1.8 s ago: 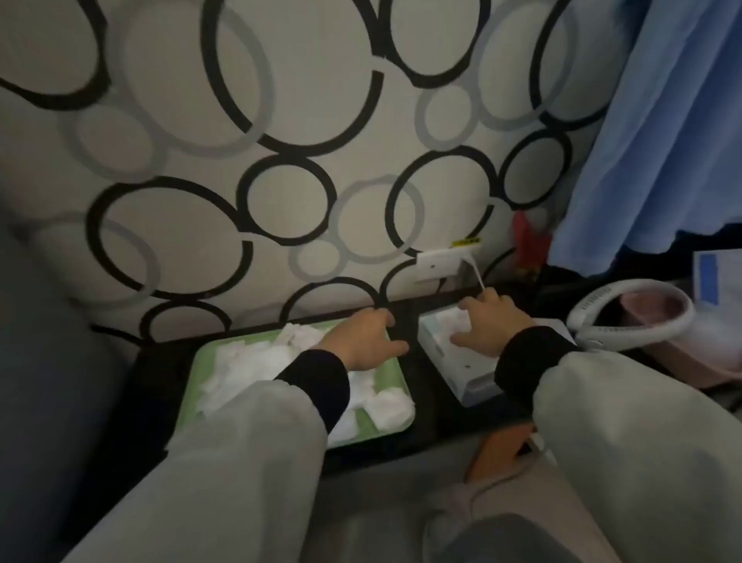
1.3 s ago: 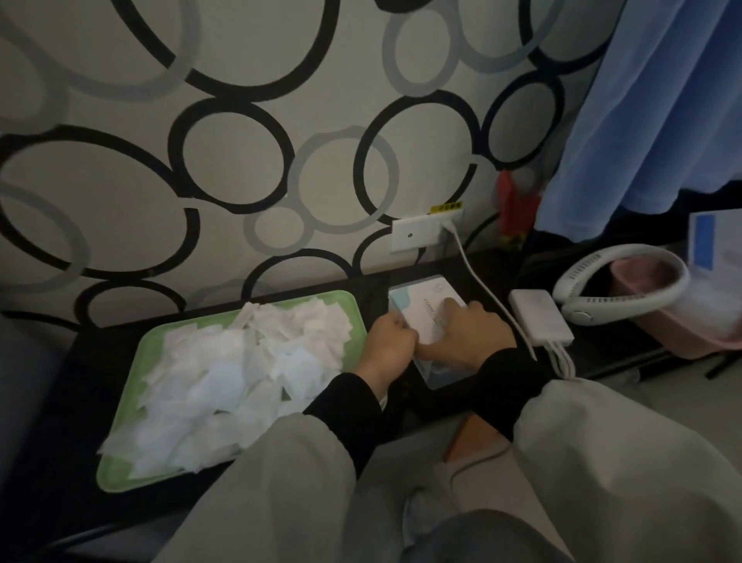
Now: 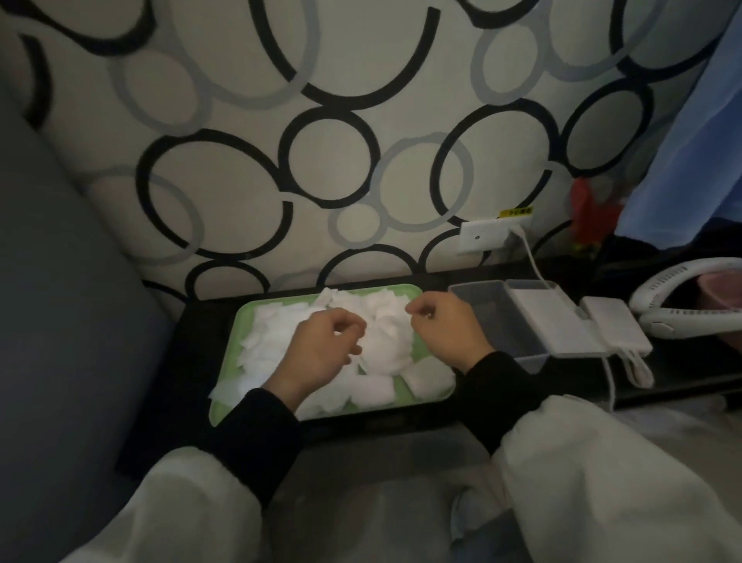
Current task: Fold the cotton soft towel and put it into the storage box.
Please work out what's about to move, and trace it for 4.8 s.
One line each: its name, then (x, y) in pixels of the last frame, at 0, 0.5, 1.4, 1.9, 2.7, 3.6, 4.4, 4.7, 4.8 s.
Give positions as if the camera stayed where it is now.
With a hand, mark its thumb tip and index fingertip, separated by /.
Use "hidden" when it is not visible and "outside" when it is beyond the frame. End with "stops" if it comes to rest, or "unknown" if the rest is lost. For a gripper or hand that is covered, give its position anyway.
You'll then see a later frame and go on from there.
stack of white cotton towels: (383, 348) (372, 350) (336, 322) (339, 313) (326, 335) (334, 331) (319, 332) (305, 326) (302, 326)
left hand: (356, 325)/(365, 327) (326, 341)/(333, 338) (332, 312)/(331, 307) (321, 312)/(317, 302) (342, 329)/(330, 325) (327, 306)/(321, 315) (307, 310)/(316, 317) (291, 304)/(303, 308) (290, 307)/(297, 311)
right hand: (415, 317)/(406, 314) (376, 348)/(384, 334) (350, 320)/(354, 314) (366, 307)/(366, 301) (336, 338)/(336, 330) (344, 321)/(336, 319) (337, 327)/(340, 328) (355, 319)/(359, 321) (357, 323)/(361, 323)

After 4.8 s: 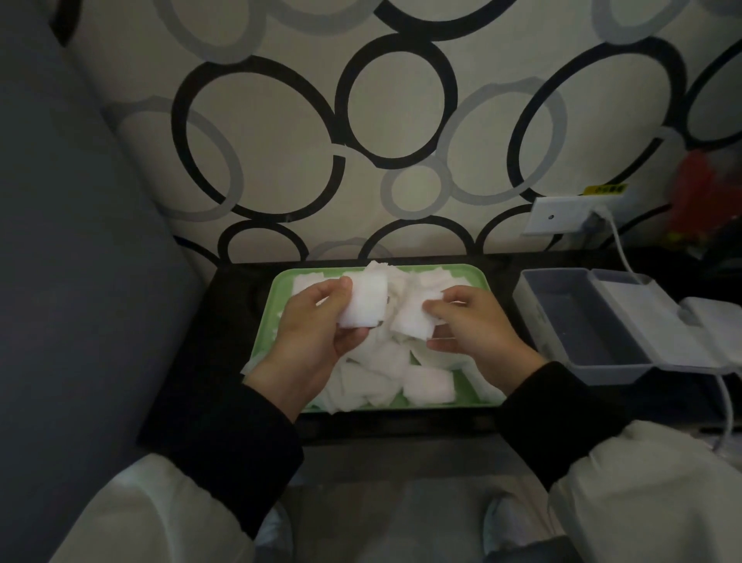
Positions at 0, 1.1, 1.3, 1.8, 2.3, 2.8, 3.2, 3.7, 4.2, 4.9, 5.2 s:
stack of white cotton towels: (365, 301) (397, 329) (393, 336) (381, 342) (379, 342) (401, 340) (406, 336) (375, 329) (376, 331) (390, 343) (396, 343)
folded white cotton towel: (429, 385) (429, 385) (429, 385) (429, 385) (429, 385) (429, 385) (429, 385) (422, 387) (436, 353) (433, 341) (438, 334)
folded white cotton towel: hidden hidden hidden (426, 355) (436, 332) (410, 334) (406, 334) hidden hidden hidden hidden
left hand: (348, 277)/(355, 283) (402, 318)/(386, 310) (400, 326)/(379, 307) (389, 334)/(369, 311) (385, 335)/(365, 316) (401, 329)/(397, 319) (405, 322)/(408, 318) (373, 328)/(373, 312) (374, 328)/(369, 311) (392, 335)/(391, 323) (396, 337)/(395, 325)
right hand: (423, 304)/(426, 304) (444, 350)/(433, 348) (431, 388)/(415, 355) (419, 384)/(408, 357) (433, 329)/(443, 321) (408, 332)/(422, 323) (407, 329)/(424, 330) (418, 393)/(405, 358) (423, 359)/(436, 325) (425, 335)/(425, 325) (430, 324)/(434, 324)

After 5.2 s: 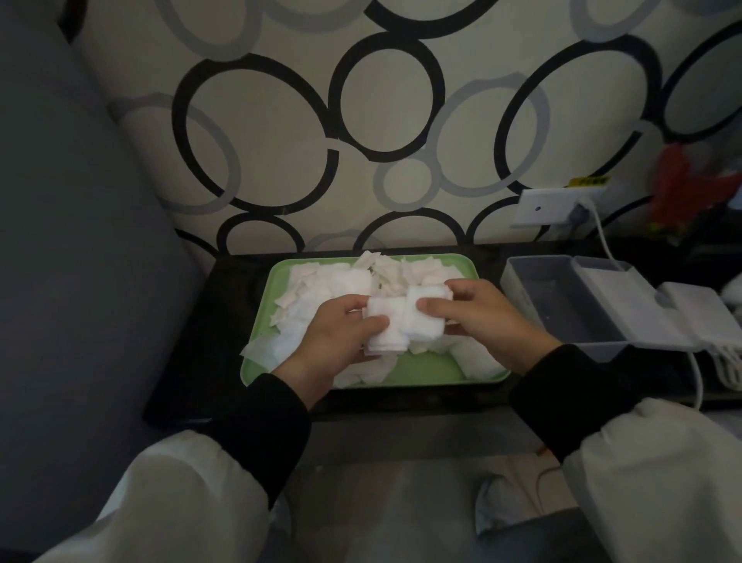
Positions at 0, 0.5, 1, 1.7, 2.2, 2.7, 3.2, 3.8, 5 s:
stack of white cotton towels: (387, 324) (400, 318) (410, 321) (517, 312) (561, 275) (551, 273) stops
stack of white cotton towels: (475, 359) (475, 359) (475, 359) (475, 359) (475, 359) (475, 359) (475, 359) (470, 353) (423, 296)
folded white cotton towel: (425, 312) (402, 313) (415, 318) hidden hidden hidden hidden hidden hidden
left hand: (386, 317)/(386, 307) (394, 314)/(393, 303) (405, 308)/(409, 303) (505, 317)/(490, 292) (561, 323)/(555, 314) (561, 329)/(552, 312) (479, 292)/(482, 294) (413, 324)/(416, 327) (407, 298)/(405, 273)
right hand: (418, 304)/(422, 305) (409, 315)/(400, 308) (414, 322)/(415, 312) (520, 309)/(512, 297) (572, 272)/(561, 264) (571, 262)/(560, 251) (541, 259)/(533, 250) (459, 371)/(471, 336) (436, 283)/(419, 282)

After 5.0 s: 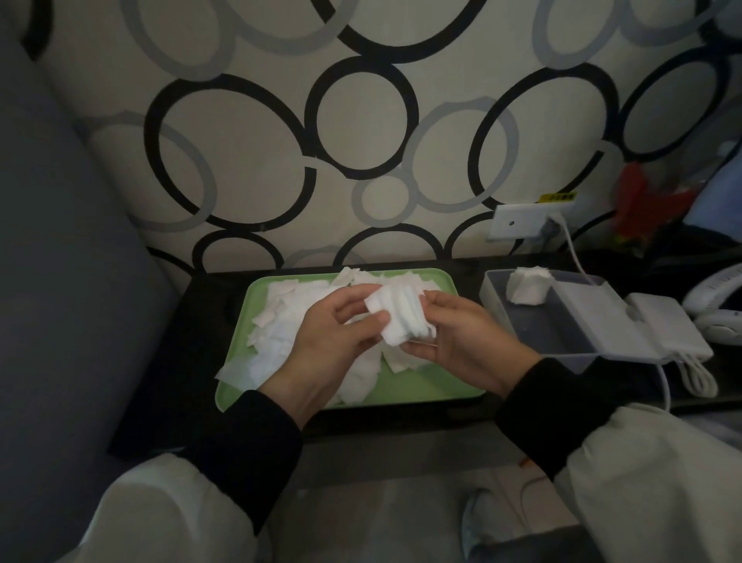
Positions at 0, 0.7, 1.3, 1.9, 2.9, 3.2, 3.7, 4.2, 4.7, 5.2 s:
stack of white cotton towels: (401, 313) (389, 301) (385, 315) (386, 308) (352, 318) (353, 320) (376, 328) (384, 319) (378, 313) (372, 314)
folded white cotton towel: hidden (399, 357) (399, 357) (399, 357) (396, 351) (404, 327) (383, 312) (387, 316) hidden hidden
left hand: (385, 316)/(382, 291) (357, 290)/(356, 273) (379, 309)/(367, 283) (386, 319)/(383, 305) (351, 307)/(352, 305) (350, 307)/(349, 306) (380, 309)/(377, 307) (374, 309)/(386, 303) (375, 307)/(373, 301) (368, 303)/(366, 298)
right hand: (413, 300)/(396, 300) (416, 296)/(414, 285) (393, 311)/(386, 306) (388, 326)/(389, 299) (405, 351)/(414, 351) (413, 329)/(416, 325) (388, 318)/(386, 312) (389, 321)/(395, 316) (408, 313)/(420, 309) (426, 324)/(426, 294)

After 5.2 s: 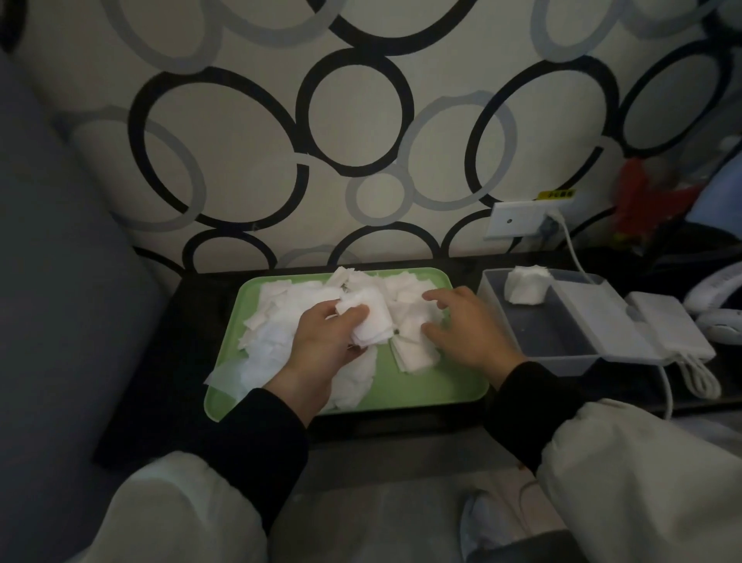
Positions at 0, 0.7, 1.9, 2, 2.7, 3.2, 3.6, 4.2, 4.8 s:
stack of white cotton towels: (366, 316) (360, 318) (390, 320) (388, 317) (354, 310) (357, 314) (381, 310) (383, 319) (400, 330)
folded white cotton towel: (420, 322) (429, 328) (391, 317) (389, 316) hidden hidden hidden hidden hidden
folded white cotton towel: hidden hidden hidden hidden (394, 333) (387, 306) (381, 303) hidden hidden
left hand: (362, 305)/(360, 300) (355, 304)/(353, 299) (366, 295)/(383, 298) (371, 287)/(386, 298) (352, 306)/(347, 299) (364, 313)/(356, 302) (382, 306)/(375, 296) (362, 299)/(376, 298) (399, 331)/(393, 306)
right hand: (422, 326)/(422, 294) (428, 318)/(433, 293) (385, 307)/(399, 293) (383, 305)/(399, 294) (391, 340)/(399, 302) (390, 307)/(385, 299) (381, 306)/(390, 302) (378, 314)/(400, 301) (390, 316)/(392, 304)

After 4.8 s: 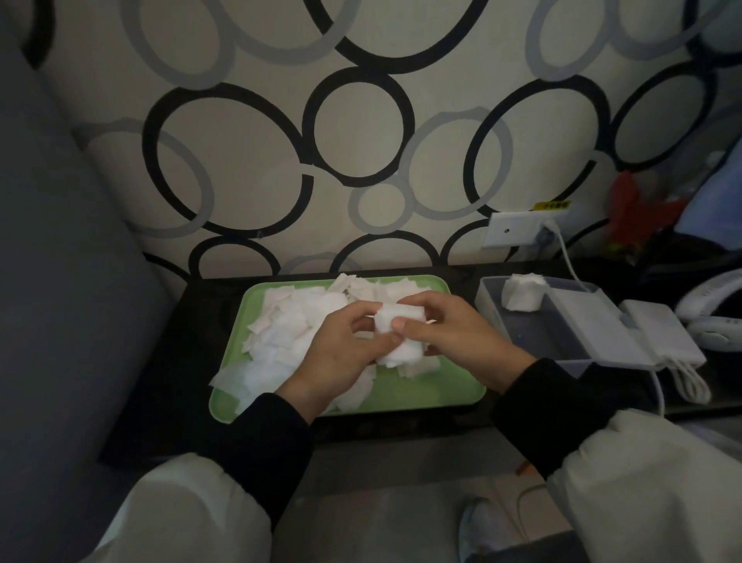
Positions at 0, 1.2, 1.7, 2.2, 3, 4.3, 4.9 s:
stack of white cotton towels: (400, 333) (538, 300) (536, 306) stops
folded white cotton towel: hidden (423, 333) (423, 333) (418, 336) (411, 340) (327, 311) (330, 317)
left hand: (400, 334)/(393, 311) (525, 343)/(526, 323) (523, 335)/(519, 318) (462, 309)/(468, 305) (373, 325)/(381, 325) (326, 305)/(325, 303) (329, 311)/(326, 306)
right hand: (391, 319)/(393, 308) (539, 293)/(531, 278) (548, 293)/(536, 297) (538, 274)/(521, 273) (412, 346)/(410, 329) (405, 349)/(423, 334) (408, 348)/(420, 341)

